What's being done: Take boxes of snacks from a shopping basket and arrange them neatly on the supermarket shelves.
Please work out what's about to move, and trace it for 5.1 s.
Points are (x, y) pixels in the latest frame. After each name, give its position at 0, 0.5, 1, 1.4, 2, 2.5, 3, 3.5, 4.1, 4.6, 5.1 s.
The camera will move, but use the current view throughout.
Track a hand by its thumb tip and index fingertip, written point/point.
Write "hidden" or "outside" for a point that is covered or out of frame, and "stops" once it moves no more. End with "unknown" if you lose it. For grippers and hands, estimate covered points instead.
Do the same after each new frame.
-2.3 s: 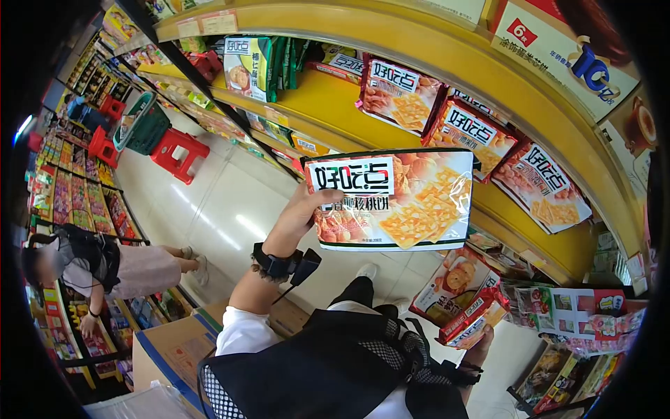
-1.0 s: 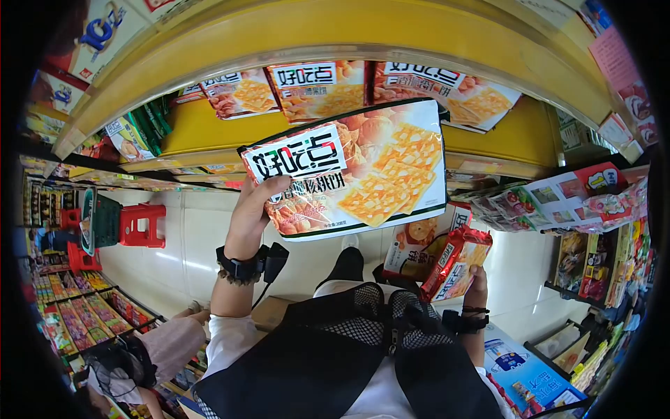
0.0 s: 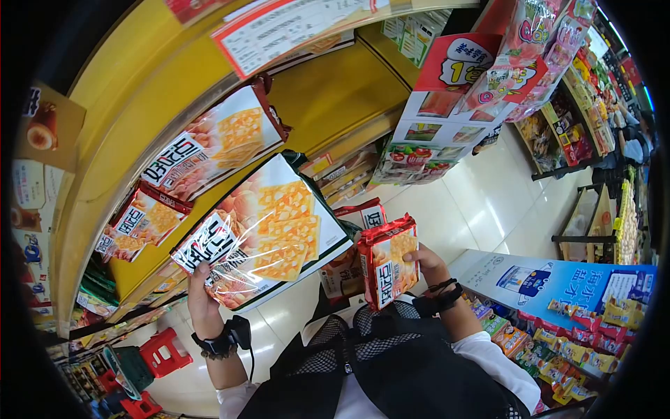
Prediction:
large green-edged walnut cracker pack: (262, 233) (277, 244) (265, 251) (254, 259) (250, 257) (275, 238) (293, 238) (299, 247) (317, 169) (353, 106) (376, 81)
red and yellow almond cookie pack: (351, 249) (365, 279) (356, 286) (353, 290) (350, 286) (350, 274) (369, 276) (374, 280) (364, 244) (374, 239) (370, 239)
small red and orange cracker pack: (390, 262) (407, 266) (400, 270) (398, 273) (395, 274) (394, 265) (410, 260) (417, 261) (407, 258) (416, 253) (412, 251)
left hand: (201, 265)/(200, 249) (226, 270)/(224, 250) (222, 276)/(221, 255) (216, 280)/(213, 258) (206, 274)/(208, 254) (216, 261)/(210, 244) (237, 258)/(232, 239) (243, 263)/(238, 242) (274, 202)/(264, 185) (312, 144)/(284, 136) (356, 112)/(326, 94)
right hand: (405, 258)/(387, 241) (416, 262)/(399, 248) (412, 266)/(397, 252) (409, 270)/(394, 256) (408, 268)/(392, 256) (408, 259)/(389, 245) (423, 255)/(406, 243) (430, 256)/(413, 244) (422, 251)/(406, 237) (430, 251)/(411, 237) (426, 248)/(406, 234)

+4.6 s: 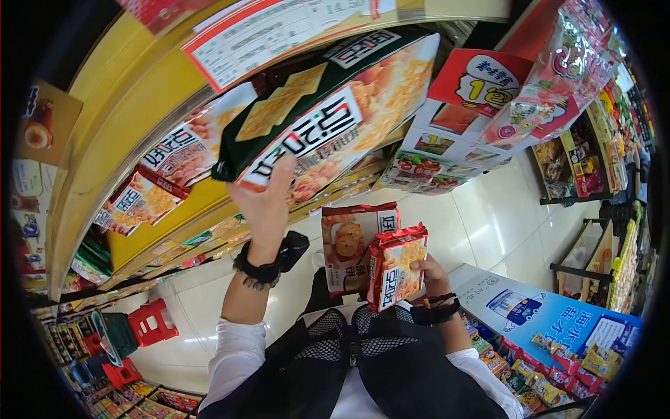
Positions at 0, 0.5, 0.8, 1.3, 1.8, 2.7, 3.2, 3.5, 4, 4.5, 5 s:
large green-edged walnut cracker pack: (333, 117) (362, 91) (371, 81) (367, 85) (368, 81) (353, 92) stops
red and yellow almond cookie pack: (358, 246) (353, 246) (350, 246) (354, 252) (351, 251) (346, 245) (351, 253) (341, 257) (343, 262) (340, 252) (344, 247)
small red and orange cracker pack: (399, 266) (394, 264) (393, 264) (394, 270) (391, 269) (387, 263) (391, 270) (382, 273) (384, 279) (382, 268) (386, 262)
left hand: (288, 154)/(263, 142) (337, 124)/(308, 102) (353, 102)/(321, 78) (341, 108)/(320, 90) (335, 100)/(327, 82) (178, 154)/(176, 123) (178, 165)/(161, 138) (174, 187)/(164, 161) (185, 209)/(176, 184) (166, 158)/(163, 151) (177, 154)/(164, 135)
right hand: (412, 267)/(397, 249) (408, 264)/(392, 245) (406, 264)/(391, 245) (406, 268)/(392, 254) (404, 267)/(389, 252) (402, 261)/(388, 243) (404, 269)/(389, 253) (394, 272)/(381, 255) (395, 277)/(383, 260) (394, 268)/(381, 249) (399, 262)/(385, 243)

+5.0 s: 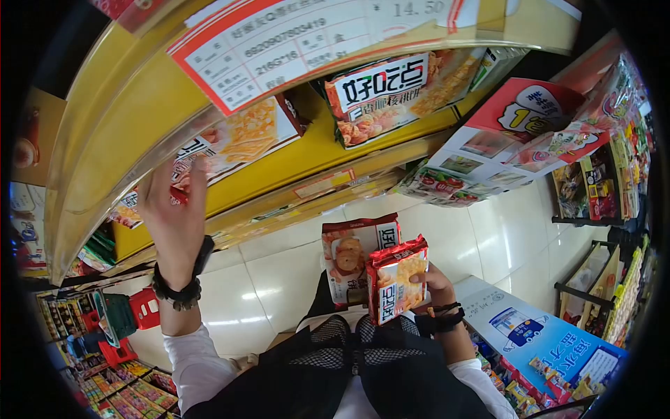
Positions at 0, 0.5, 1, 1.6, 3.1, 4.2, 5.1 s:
large green-edged walnut cracker pack: (403, 92) (421, 90) (405, 90) (402, 111) stops
red and yellow almond cookie pack: (358, 259) (372, 261) (376, 263) (376, 285) (244, 322) (235, 302) (327, 276)
small red and orange cracker pack: (399, 279) (411, 283) (415, 284) (417, 293) (289, 330) (270, 318) (368, 296)
left hand: (188, 159)/(175, 136) (376, 90)/(368, 42) (355, 87)/(343, 35) (346, 288)/(346, 265) (229, 346)/(234, 326) (227, 313)/(232, 298) (255, 247)/(232, 217)
right hand: (413, 281)/(400, 258) (424, 285)/(410, 261) (427, 286)/(414, 263) (430, 293)/(415, 274) (295, 337)/(292, 323) (276, 322)/(277, 299) (381, 296)/(368, 270)

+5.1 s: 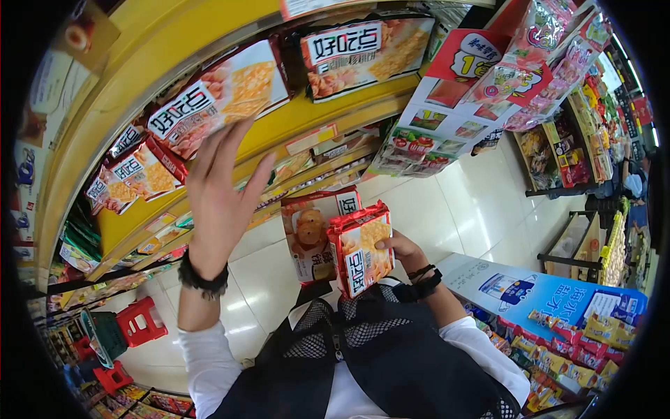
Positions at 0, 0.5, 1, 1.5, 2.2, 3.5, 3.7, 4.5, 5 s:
large green-edged walnut cracker pack: (366, 57) (377, 49) (356, 38) (347, 33) (335, 45) stops
red and yellow almond cookie pack: (319, 235) (340, 228) (362, 222) (361, 220) hidden (316, 245) (303, 248) (246, 247) (264, 255)
small red and orange cracker pack: (362, 249) (383, 244) (404, 238) (403, 236) hidden (368, 263) (364, 261) (337, 265) (327, 260)
left hand: (258, 170)/(239, 136) (348, 52)/(340, 9) (329, 38)/(321, 6) (339, 37)/(329, 9) (456, 215)/(455, 173) (303, 267)/(303, 252) (289, 271)/(288, 251) (251, 277)/(249, 259) (244, 288)/(246, 266)

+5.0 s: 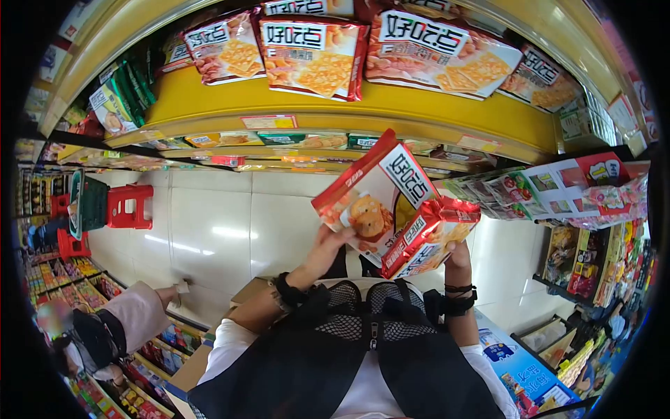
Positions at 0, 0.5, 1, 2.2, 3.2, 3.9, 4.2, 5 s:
red and yellow almond cookie pack: (379, 203) (345, 214) (272, 192) (236, 175) (223, 180) (214, 179) (197, 170) (215, 166)
small red and orange cracker pack: (431, 238) (407, 241) (405, 222) (372, 216) (360, 215) (269, 217) (236, 219) (255, 210)
left hand: (350, 228)/(353, 205) (330, 230)/(336, 206) (241, 203)/(254, 182) (208, 192)/(216, 167) (198, 198)/(207, 173) (182, 199)/(190, 179) (166, 186)/(178, 168) (185, 179)/(197, 163)
right hand: (447, 247)/(437, 218) (423, 247)/(413, 213) (423, 229)/(409, 206) (388, 223)/(378, 203) (378, 214)/(369, 195) (279, 228)/(272, 187) (242, 232)/(246, 194) (263, 221)/(265, 184)

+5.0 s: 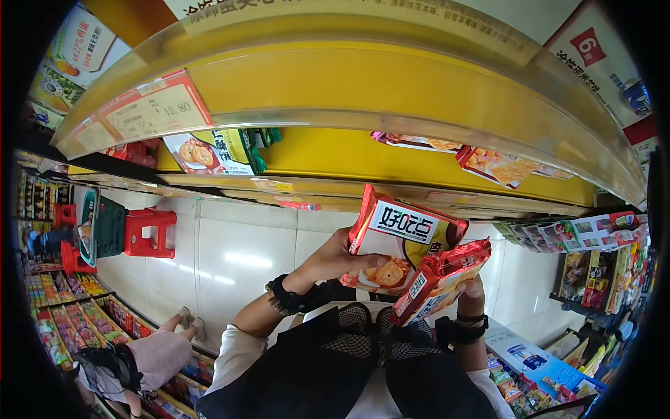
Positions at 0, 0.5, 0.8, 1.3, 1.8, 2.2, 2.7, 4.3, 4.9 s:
red and yellow almond cookie pack: (401, 243) (403, 240) (400, 240) (396, 240) (381, 235) (376, 233) (379, 233) hidden (414, 253)
small red and orange cracker pack: (443, 282) (444, 278) (442, 277) (440, 278) (457, 275) (455, 277) (451, 282) hidden (454, 286)
left hand: (382, 263)/(387, 242) (386, 260)/(390, 239) (383, 260)/(387, 239) (378, 259)/(382, 239) (352, 247)/(355, 224) (346, 247)/(349, 222) (349, 252)/(352, 230) (410, 117)/(403, 102) (422, 121)/(411, 107)
right hand: (459, 291)/(446, 257) (462, 283)/(448, 258) (459, 282)/(446, 255) (458, 282)/(443, 257) (477, 279)/(458, 249) (476, 277)/(455, 252) (474, 284)/(450, 256) unknown

